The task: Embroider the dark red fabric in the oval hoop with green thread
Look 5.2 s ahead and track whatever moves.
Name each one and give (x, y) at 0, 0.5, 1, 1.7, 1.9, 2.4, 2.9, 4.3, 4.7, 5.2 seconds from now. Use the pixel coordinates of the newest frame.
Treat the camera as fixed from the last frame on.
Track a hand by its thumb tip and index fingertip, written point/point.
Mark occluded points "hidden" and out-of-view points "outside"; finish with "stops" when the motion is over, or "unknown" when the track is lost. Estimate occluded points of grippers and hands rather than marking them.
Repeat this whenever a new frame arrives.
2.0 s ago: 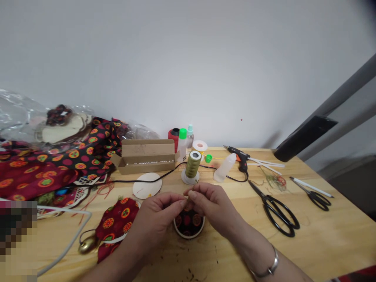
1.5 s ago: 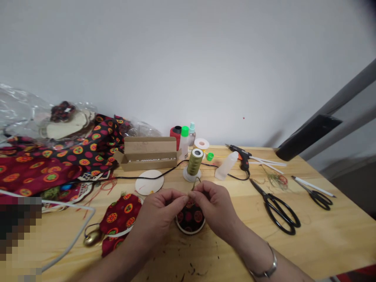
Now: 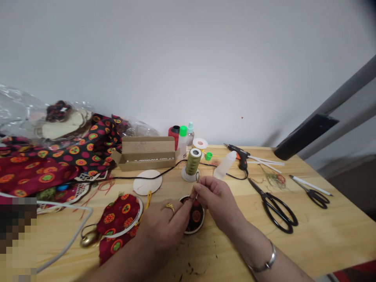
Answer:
strand of green thread: (196, 190) (194, 189) (195, 186) (190, 191) (190, 191) (189, 192) (190, 193) (184, 189) (186, 188) (187, 187)
left hand: (185, 214)/(192, 203) (186, 209)/(191, 205) (176, 197)/(185, 185) (189, 200)/(197, 188) (189, 199)/(196, 193) (189, 198)/(190, 200) (190, 200)/(190, 205) (183, 187)/(182, 192) (181, 189)/(178, 197) (182, 190)/(178, 197)
right hand: (194, 183)/(197, 193) (194, 184)/(199, 193) (194, 187)/(199, 195) (189, 192)/(192, 199) (190, 192)/(194, 200) (188, 194)/(191, 199) (188, 196)/(192, 199) (187, 205)/(186, 212) (183, 224)/(180, 227) (164, 268)/(172, 274)

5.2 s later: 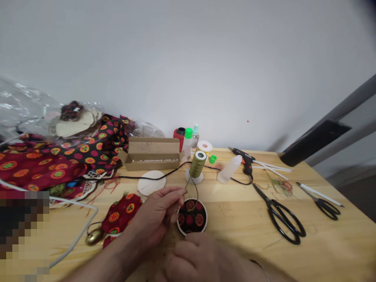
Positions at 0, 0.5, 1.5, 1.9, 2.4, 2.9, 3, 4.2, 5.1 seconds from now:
strand of green thread: (192, 190) (192, 192) (191, 194) (191, 193) (194, 194) (191, 194) (191, 194) (199, 192) (192, 194)
left hand: (186, 192)/(183, 199) (191, 195)/(190, 200) (191, 196)/(192, 200) (191, 197)/(191, 202) (194, 197)/(194, 203) (192, 197)/(193, 200) (192, 197)/(192, 202) (195, 213)/(203, 213) (188, 194)/(194, 188)
right hand: (166, 271)/(175, 278) (192, 190)/(189, 192) (189, 198)/(185, 195) (191, 195)/(190, 197) (194, 194)/(198, 201) (192, 194)/(191, 198) (191, 195)/(193, 199) (199, 186)/(202, 194) (192, 195)/(198, 202)

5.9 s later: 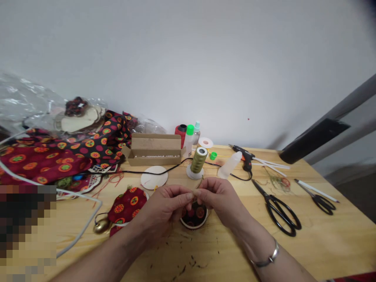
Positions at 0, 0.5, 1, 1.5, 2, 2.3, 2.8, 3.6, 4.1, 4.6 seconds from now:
strand of green thread: (196, 190) (196, 189) (194, 187) (192, 183) (193, 183) (193, 182) (193, 183) (194, 190) (196, 191) (192, 186)
left hand: (195, 195)/(195, 202) (198, 196)/(196, 205) (193, 191)/(191, 197) (188, 184)/(189, 190) (185, 182)/(184, 191) (185, 181)/(184, 189) (188, 182)/(185, 186) (195, 194)/(196, 198) (196, 196)/(199, 199) (195, 189)/(196, 191)
right hand: (193, 191)/(201, 196) (192, 192)/(199, 197) (195, 185)/(196, 198) (189, 209)/(187, 213) (191, 212)/(189, 216) (195, 213)/(190, 213) (204, 184)/(204, 199) (188, 181)/(194, 189) (193, 183)/(194, 191) (190, 189)/(190, 189)

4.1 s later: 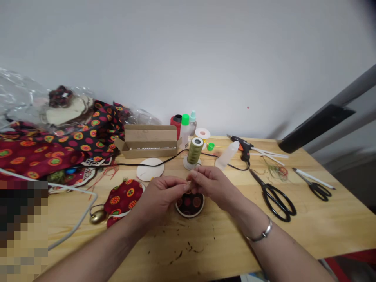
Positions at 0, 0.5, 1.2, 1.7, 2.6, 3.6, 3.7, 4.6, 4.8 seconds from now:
strand of green thread: (191, 182) (187, 177) (191, 178) (191, 175) (194, 176) (192, 175) (191, 173) (189, 177) (188, 179)
left hand: (191, 186)/(194, 189) (190, 180)/(191, 182) (189, 182)/(189, 189) (186, 179)/(188, 178) (191, 193)/(197, 191) (180, 183)/(187, 185) (175, 174)/(182, 173) (189, 181)/(196, 177) (190, 185)/(195, 180)
right hand: (188, 174)/(189, 182) (184, 180)/(185, 180) (189, 177)/(193, 182) (192, 175)/(195, 180) (192, 172)/(194, 178) (190, 174)/(194, 180) (190, 175)/(194, 180) (187, 180)/(190, 185) (186, 180)/(190, 183)

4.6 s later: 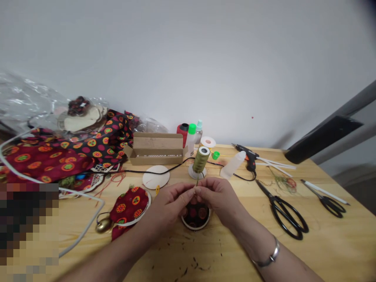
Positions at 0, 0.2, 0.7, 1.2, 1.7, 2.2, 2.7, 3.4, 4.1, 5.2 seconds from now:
left hand: (197, 191)/(202, 187) (198, 194)/(202, 190) (195, 191)/(198, 198) (195, 194)/(196, 201) (195, 191)/(196, 195) (196, 190)/(196, 193) (192, 186)/(191, 188) (188, 182)/(184, 190) (196, 190)/(197, 193) (195, 189)/(195, 191)
right hand: (194, 189)/(197, 195) (193, 189)/(197, 192) (192, 188)/(197, 191) (191, 190)/(195, 192) (193, 189)/(196, 192) (196, 184)/(195, 190) (199, 186)/(199, 193) (183, 234)/(187, 238) (195, 185)/(196, 188) (191, 189)/(188, 190)

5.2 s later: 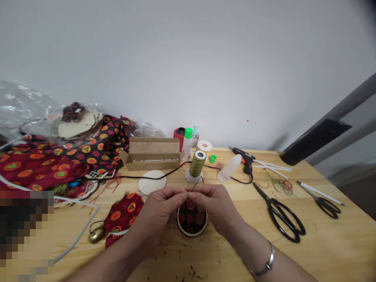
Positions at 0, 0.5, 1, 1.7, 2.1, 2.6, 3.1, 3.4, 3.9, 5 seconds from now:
left hand: (191, 194)/(192, 197) (191, 194)/(190, 198) (192, 196)/(191, 199) (190, 206)/(198, 204) (188, 211)/(196, 201) (184, 205)/(190, 206) (189, 198)/(190, 181) (197, 206)/(196, 188) (193, 199)/(194, 202) (191, 201)/(187, 210)
right hand: (188, 194)/(184, 195) (190, 192)/(193, 197) (194, 190)/(196, 195) (196, 189)/(198, 194) (195, 188)/(198, 195) (196, 186)/(201, 192) (191, 195)/(196, 200) stops

